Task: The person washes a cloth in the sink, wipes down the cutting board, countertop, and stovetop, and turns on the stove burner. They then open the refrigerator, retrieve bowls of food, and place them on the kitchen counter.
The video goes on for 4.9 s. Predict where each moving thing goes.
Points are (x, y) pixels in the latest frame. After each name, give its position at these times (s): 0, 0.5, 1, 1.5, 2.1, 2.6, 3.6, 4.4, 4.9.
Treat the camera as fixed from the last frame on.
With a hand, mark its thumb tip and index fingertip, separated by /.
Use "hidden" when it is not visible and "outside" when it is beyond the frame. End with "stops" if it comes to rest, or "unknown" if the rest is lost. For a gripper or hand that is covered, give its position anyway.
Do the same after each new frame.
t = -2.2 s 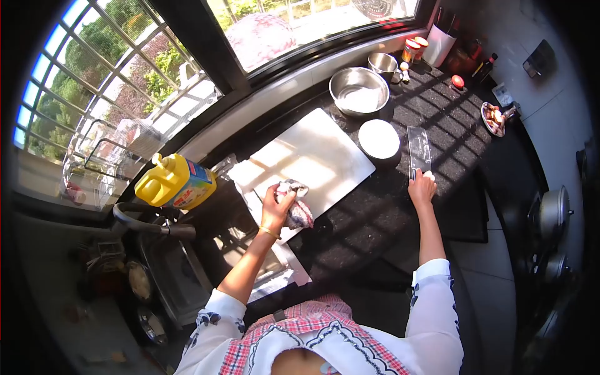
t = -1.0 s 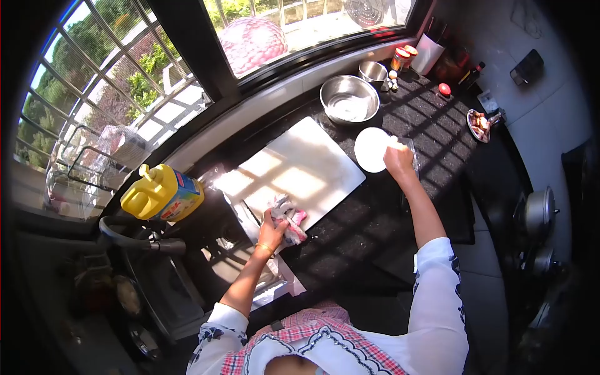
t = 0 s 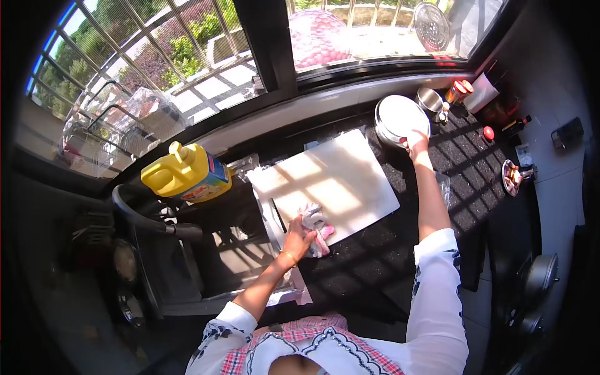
pink and white dishcloth: (317, 231) (315, 228) (309, 225) (388, 241) (337, 187) (321, 193) (312, 167) (266, 204) (240, 252)
white cutting board: (328, 187) (328, 187) (331, 192) (288, 226) (243, 270) (203, 288) (206, 283) (205, 291) (193, 299)
left hand: (314, 233)/(300, 216) (314, 233)/(299, 217) (277, 218)/(259, 211) (239, 257)/(240, 253) (205, 315)/(201, 306) (185, 327)/(182, 318) (187, 313)/(187, 306) (191, 318)/(188, 312) (173, 322)/(173, 314)
right hand: (407, 129)/(404, 128) (400, 137)/(403, 131) (300, 246)/(294, 235) (392, 242)/(411, 228) (332, 195)/(330, 184) (332, 194)/(332, 183) (319, 166)/(320, 155) (275, 200)/(268, 195) (254, 249)/(247, 241)

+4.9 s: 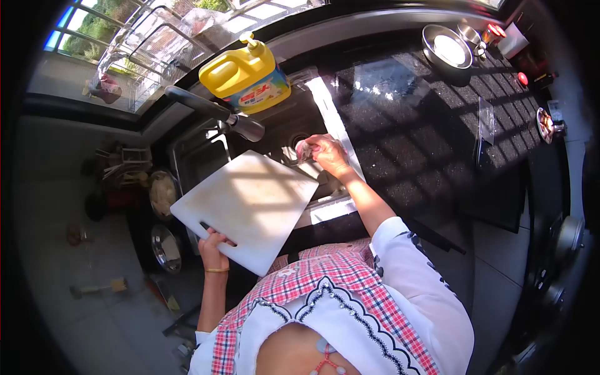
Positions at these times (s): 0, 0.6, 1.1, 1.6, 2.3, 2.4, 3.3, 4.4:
pink and white dishcloth: (304, 151) (372, 160) (356, 178) (289, 209) (241, 193) (198, 215) (145, 193) (254, 192)
white cutting board: (246, 210) (224, 218) (215, 221) (203, 222) (187, 226) (189, 223) (194, 211) (188, 213)
left hand: (221, 235)/(221, 226) (200, 240)/(203, 229) (192, 241)/(195, 229) (184, 241)/(187, 229) (176, 253)/(178, 238) (180, 251)/(181, 236) (181, 238)/(179, 225) (180, 241)/(179, 224)
right hand: (319, 147)/(312, 138) (371, 168)/(370, 157) (365, 180)/(367, 165) (289, 210)/(288, 197) (241, 196)/(239, 190) (202, 223)/(196, 214) (147, 210)/(140, 203) (255, 187)/(257, 187)

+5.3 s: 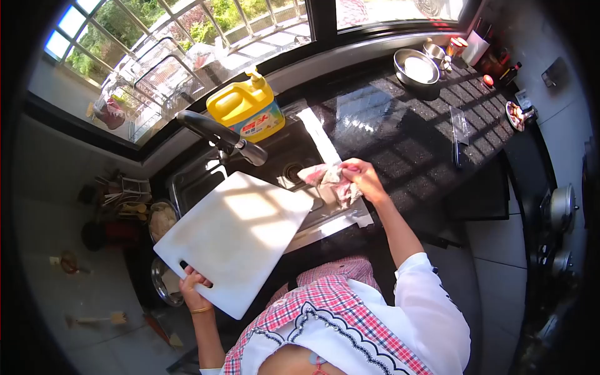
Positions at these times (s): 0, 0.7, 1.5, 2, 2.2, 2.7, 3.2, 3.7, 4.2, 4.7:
pink and white dishcloth: (332, 183) (365, 184) (389, 89) (337, 112) (382, 94) (489, 151) (452, 233) (464, 246) (484, 253) (500, 238)
white cutting board: (234, 241) (255, 233) (341, 183) (354, 168) (357, 162) (365, 159) (373, 157) stops
left hand: (198, 277)/(197, 264) (223, 275)/(220, 267) (304, 209)/(304, 194) (327, 188)/(321, 179) (326, 180)/(322, 173) (321, 183)/(321, 180) (404, 249)/(405, 244) (413, 242)/(408, 238) (428, 224)/(424, 220) (420, 213)/(417, 208)
right hand: (343, 173)/(342, 169) (346, 201)/(340, 198) (390, 93)/(389, 89) (340, 110)/(335, 107) (389, 92)/(383, 88) (496, 151)/(498, 139) (452, 229)/(453, 222) (471, 248)/(468, 247) (490, 257)/(489, 249) (506, 238)/(511, 226)

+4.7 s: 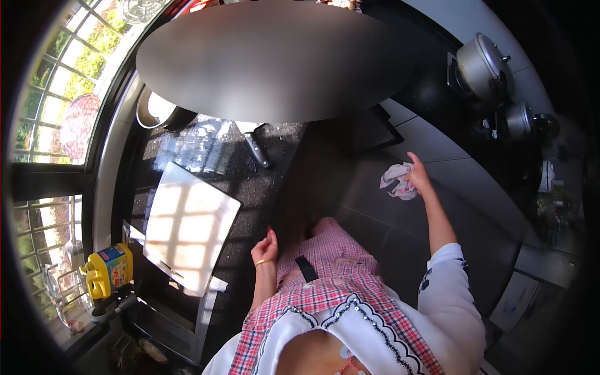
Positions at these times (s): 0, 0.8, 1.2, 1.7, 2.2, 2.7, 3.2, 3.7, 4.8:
pink and white dishcloth: (398, 181) (304, 190) (322, 170) (410, 64) (382, 8) (270, 15) (216, 78) (277, 63) (174, 148)
cleaver with black handle: (251, 134) (251, 134) (251, 134) (251, 134) (251, 134) (242, 104) (224, 119) (218, 70) (239, 68)
left hand: (264, 240)/(264, 230) (265, 248)/(260, 245) (262, 251)/(257, 247) (275, 234)/(272, 231) (275, 162)/(266, 164) (260, 138)/(239, 136) (253, 145)/(240, 150) (232, 98)/(217, 101) (274, 282)/(270, 279)
right hand: (406, 177)/(407, 154) (301, 187)/(296, 169) (326, 167)/(313, 156) (405, 71)/(414, 64) (381, 17)/(381, 10) (275, 21)/(269, 18) (232, 86)/(224, 87) (292, 63)/(284, 63) (185, 155)/(179, 154)

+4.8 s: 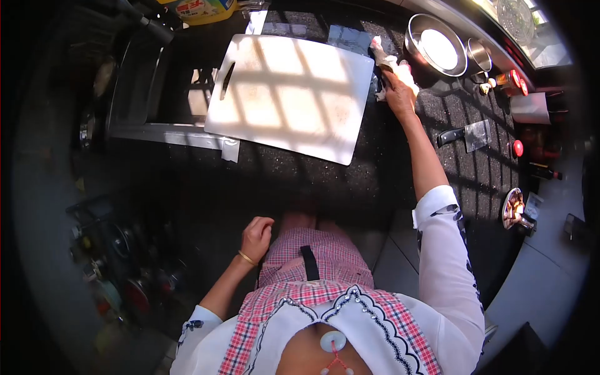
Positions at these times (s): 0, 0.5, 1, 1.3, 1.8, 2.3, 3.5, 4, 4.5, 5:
pink and white dishcloth: (392, 69) (408, 178) (323, 186) (226, 162) (138, 140) (105, 131) (169, 81) (185, 70) (187, 73) (193, 66)
left hand: (268, 228)/(271, 223) (244, 278)/(243, 274) (205, 277)/(204, 274) (161, 261)/(161, 258) (136, 234)/(136, 230) (119, 211)/(119, 208) (145, 51)/(148, 37) (181, 61)/(186, 60) (190, 61)/(193, 64) (190, 68)/(193, 59)
right hand: (387, 84)/(384, 75) (400, 191)/(402, 181) (303, 188)/(311, 179) (218, 175)/(227, 161) (137, 159)/(136, 145) (107, 150)/(104, 141) (172, 82)/(167, 79) (191, 67)/(197, 58) (194, 53)/(201, 53) (194, 56)/(198, 56)

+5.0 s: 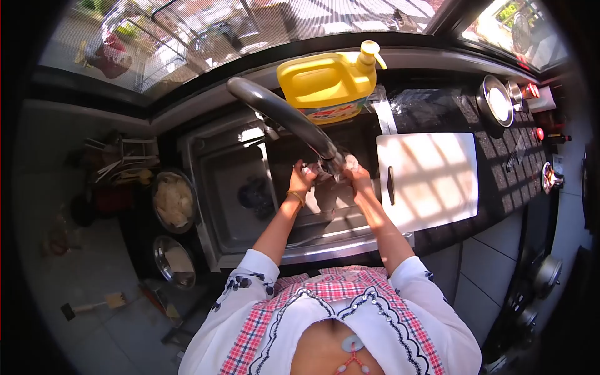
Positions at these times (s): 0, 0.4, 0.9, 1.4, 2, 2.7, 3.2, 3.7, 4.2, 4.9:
pink and white dishcloth: (328, 172) (326, 186) (329, 183) (326, 184) (326, 187) (301, 197) (296, 202) (299, 199) (319, 193) (344, 199)
left hand: (314, 172)/(305, 159) (326, 168)/(333, 167) (313, 169)/(318, 171) (320, 171)/(326, 172) (322, 173)/(331, 170) (291, 192)/(304, 189) (286, 196)/(299, 193) (288, 195)/(300, 191) (304, 176)/(323, 175) (296, 156)/(289, 154)
right hand: (343, 167)/(342, 165) (311, 190)/(318, 189) (339, 172)/(335, 163) (320, 165)/(324, 160) (323, 185)/(321, 180) (351, 162)/(352, 161) (329, 186)/(326, 181) (327, 185)/(327, 186) (334, 170)/(325, 172) (351, 177)/(346, 173)

